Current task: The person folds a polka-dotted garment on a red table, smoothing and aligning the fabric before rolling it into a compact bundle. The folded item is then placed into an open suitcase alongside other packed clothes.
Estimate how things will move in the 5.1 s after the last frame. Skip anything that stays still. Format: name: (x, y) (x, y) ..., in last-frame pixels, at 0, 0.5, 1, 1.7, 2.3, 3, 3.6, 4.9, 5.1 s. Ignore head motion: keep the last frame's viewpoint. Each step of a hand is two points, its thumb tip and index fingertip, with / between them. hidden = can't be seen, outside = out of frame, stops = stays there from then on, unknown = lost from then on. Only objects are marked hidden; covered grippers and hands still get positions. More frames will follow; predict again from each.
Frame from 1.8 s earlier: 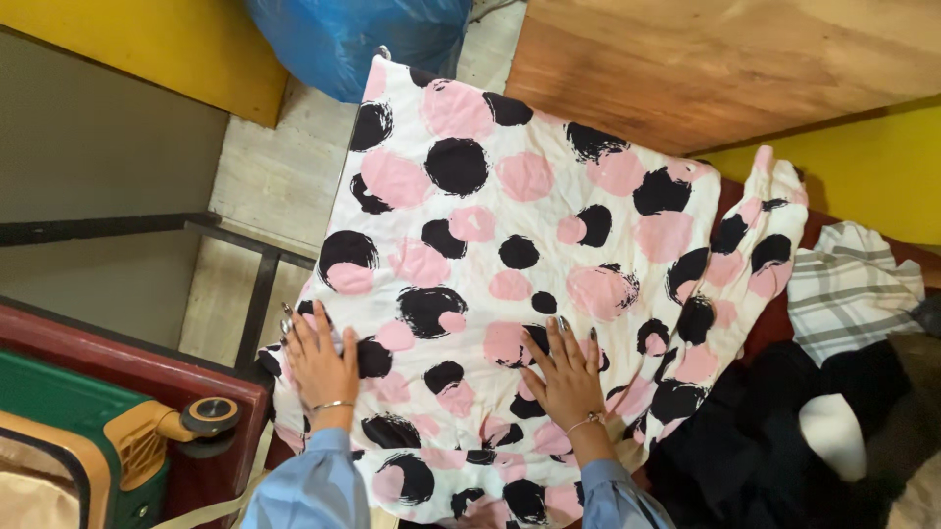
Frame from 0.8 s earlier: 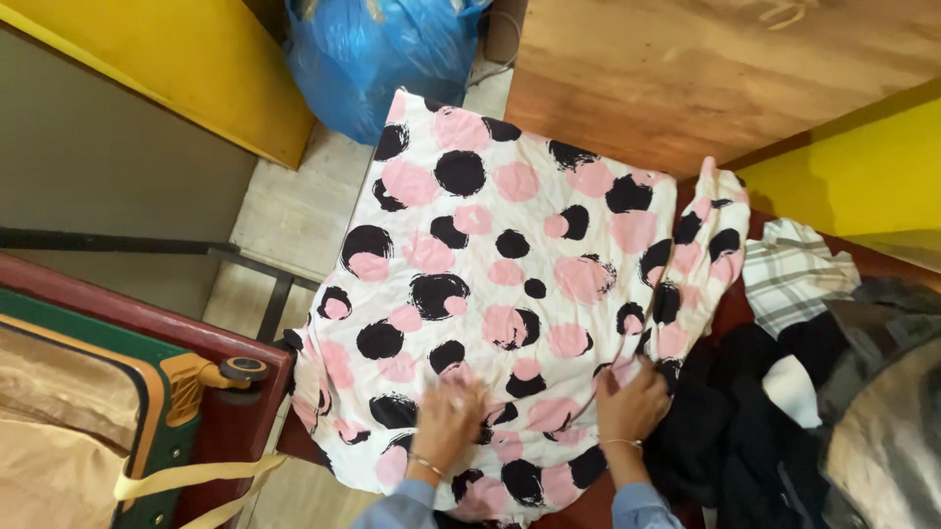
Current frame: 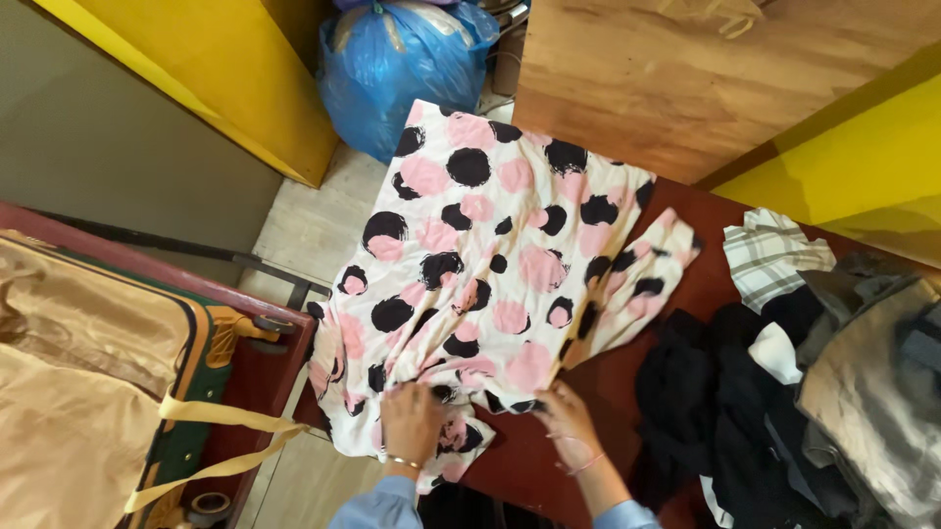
white garment with pink and black dots: (478, 279) (456, 284) (451, 289) (451, 292) (454, 276) (493, 319) (489, 338) (527, 320) (528, 321)
left hand: (437, 407)/(424, 384) (423, 408)/(418, 383) (477, 491)/(463, 474) (383, 453)/(391, 423) (319, 384)/(295, 374) (382, 362)/(373, 341) (544, 379)/(544, 352) (448, 347)/(443, 329) (437, 339)/(438, 325)
right hand: (540, 392)/(536, 392) (528, 389)/(532, 379) (507, 345)/(497, 363) (548, 296)/(537, 287) (579, 297)/(577, 286) (739, 444)/(729, 430) (723, 479)/(709, 442) (678, 356)/(696, 338) (693, 366)/(689, 352)

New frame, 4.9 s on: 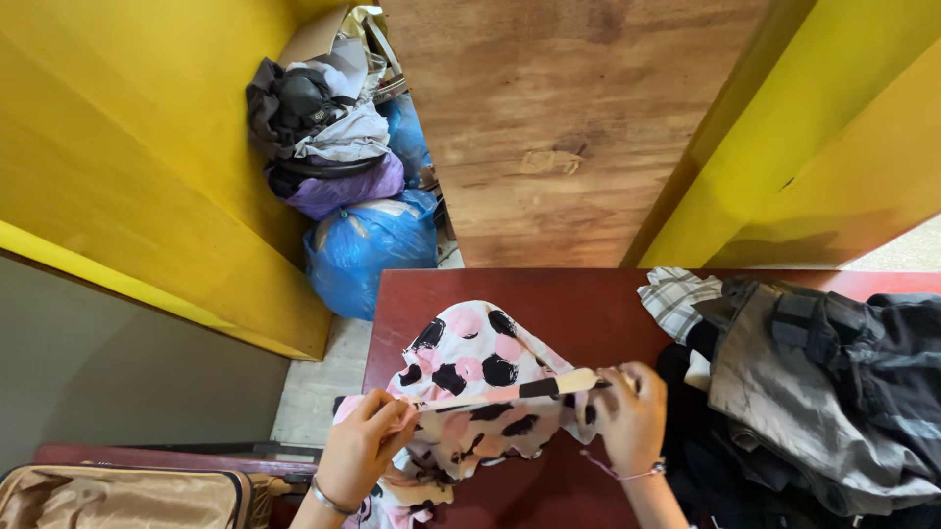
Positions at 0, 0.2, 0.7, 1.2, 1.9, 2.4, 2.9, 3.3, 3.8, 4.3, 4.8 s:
white garment with pink and black dots: (470, 394) (472, 394) (465, 402) (458, 399) (465, 373) (504, 222) (497, 355) (504, 375) (503, 381) (498, 410) (496, 405)
left hand: (412, 426)/(406, 415) (402, 422)/(403, 412) (358, 407)/(366, 388) (332, 391)/(332, 378) (378, 351)/(376, 335) (335, 256)/(330, 232) (372, 421)/(369, 411) (387, 466)/(375, 446) (376, 491)/(376, 497) outside (399, 522)/(391, 500)
right hand: (601, 393)/(604, 374) (613, 397)/(608, 388) (612, 392)/(612, 385) (565, 422)/(581, 403) (597, 328)/(579, 337) (790, 237)/(806, 195) (633, 439)/(635, 417) (646, 474)/(651, 448) (607, 497)/(593, 461) outside (437, 515)/(444, 513)

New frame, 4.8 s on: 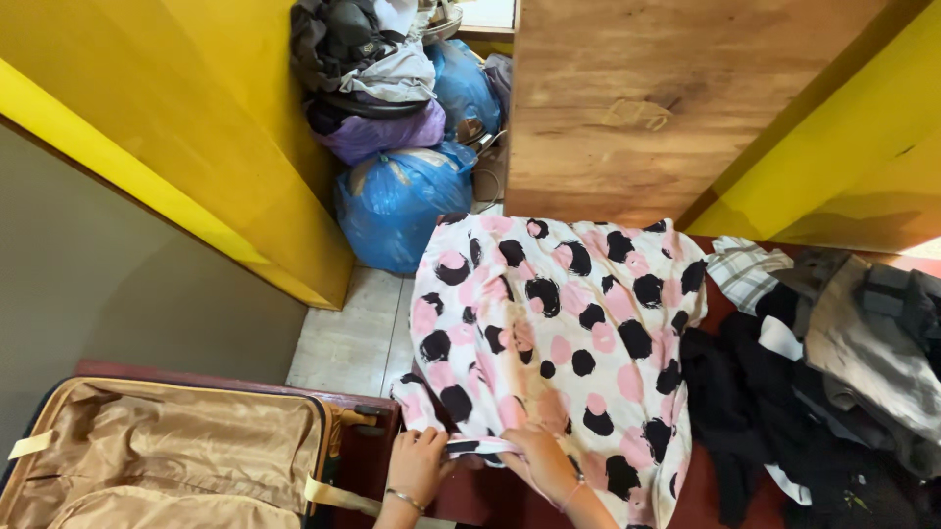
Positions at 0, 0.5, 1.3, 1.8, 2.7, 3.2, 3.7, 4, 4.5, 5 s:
white garment with pink and black dots: (556, 353) (564, 351) (560, 351) (562, 349) (551, 360) (536, 372) (538, 363) (529, 372) (546, 383) (543, 391)
left hand: (453, 462)/(447, 440) (411, 443)/(402, 414) (430, 449)/(445, 413) (472, 467)/(473, 395) (387, 492)/(397, 462) (349, 416)/(360, 397) (376, 370)/(385, 353) (373, 375)/(381, 358) (427, 398)/(434, 395) (452, 417)/(443, 391)
right hand: (500, 454)/(505, 452) (572, 425)/(564, 415) (465, 473)/(457, 448) (487, 443)/(483, 418) (505, 449)/(503, 422) (481, 441)/(491, 417) (527, 424)/(523, 417) (519, 441)/(522, 439) (554, 417)/(566, 380) (562, 431)/(576, 394)

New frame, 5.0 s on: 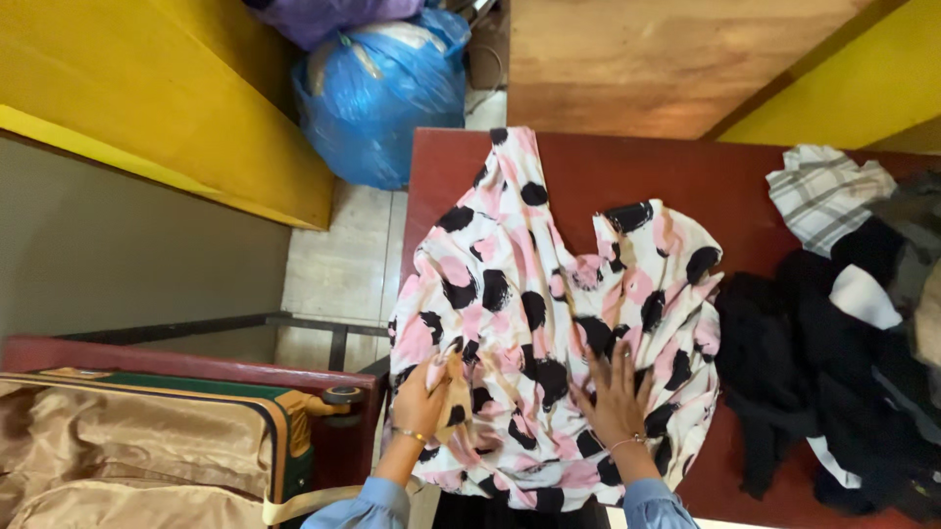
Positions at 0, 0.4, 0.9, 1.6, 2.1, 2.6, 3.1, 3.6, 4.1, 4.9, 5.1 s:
white garment with pink and black dots: (551, 345) (554, 338) (545, 360) (532, 363) (529, 382) (537, 373) (537, 383) (544, 369) (542, 368) (569, 416) (561, 444)
left hand: (446, 378)/(434, 348) (443, 391)/(483, 368) (472, 387)/(451, 366) (431, 406)/(433, 363) (469, 372)/(482, 330) (469, 404)/(465, 365) (467, 405)/(474, 366) (512, 377)/(521, 352) (527, 344)/(521, 331) (516, 346)/(480, 302) (505, 364)/(482, 345)
right hand: (572, 387)/(590, 347) (601, 380)/(624, 349) (605, 383)/(642, 363) (579, 385)/(581, 362) (527, 338)/(531, 303) (541, 353)/(552, 345) (526, 381)/(527, 339) (553, 284)/(570, 274) (543, 297)/(534, 285) (508, 386)/(528, 344) (522, 386)/(542, 346)

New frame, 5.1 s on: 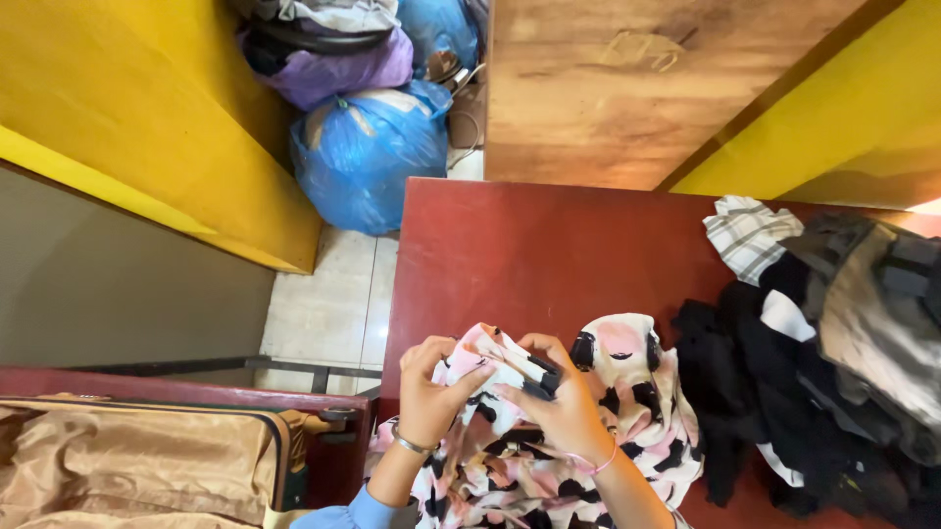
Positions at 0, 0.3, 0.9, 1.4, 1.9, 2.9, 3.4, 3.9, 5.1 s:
white garment with pink and black dots: (537, 441) (538, 462) (556, 424) (576, 401) (558, 356) (508, 404) (516, 355) (496, 377) (498, 297)
left hand: (486, 371)/(465, 354) (473, 384)/(464, 370) (482, 428)/(475, 397) (362, 399)/(361, 381) (249, 376)/(247, 353) (361, 341)/(365, 324) (359, 324)/(353, 281) (373, 348)/(380, 314) (423, 384)/(430, 367)
right hand: (501, 390)/(518, 354) (505, 411)/(515, 359) (615, 327)/(626, 281) (836, 236)/(888, 173) outside (522, 369)/(521, 329) (598, 301)/(603, 257) (554, 342)/(567, 321) (574, 375)/(556, 358)

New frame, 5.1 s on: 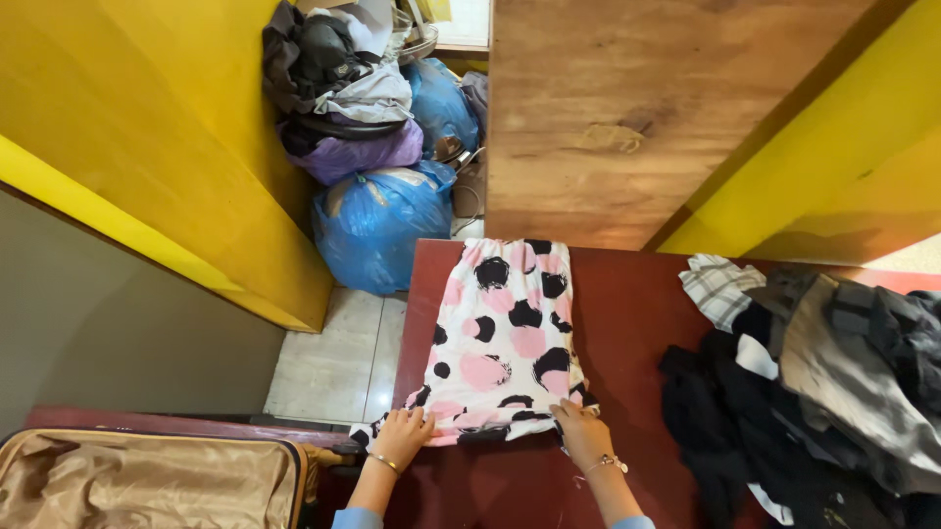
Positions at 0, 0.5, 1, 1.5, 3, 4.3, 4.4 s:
white garment with pink and black dots: (497, 345) (490, 365) (495, 393) (495, 396) (491, 386) (495, 401) (495, 400)
left hand: (425, 428)/(432, 411) (417, 469)/(430, 443) outside/(407, 507) outside (450, 451)/(447, 413) (446, 511)/(430, 476) (447, 509)/(428, 475)
right hand: (568, 422)/(551, 406) (580, 469)/(578, 462) (637, 513)/(625, 490) (583, 506)/(591, 485) (538, 463)/(552, 426) (516, 515)/(531, 475) (514, 518)/(528, 477)

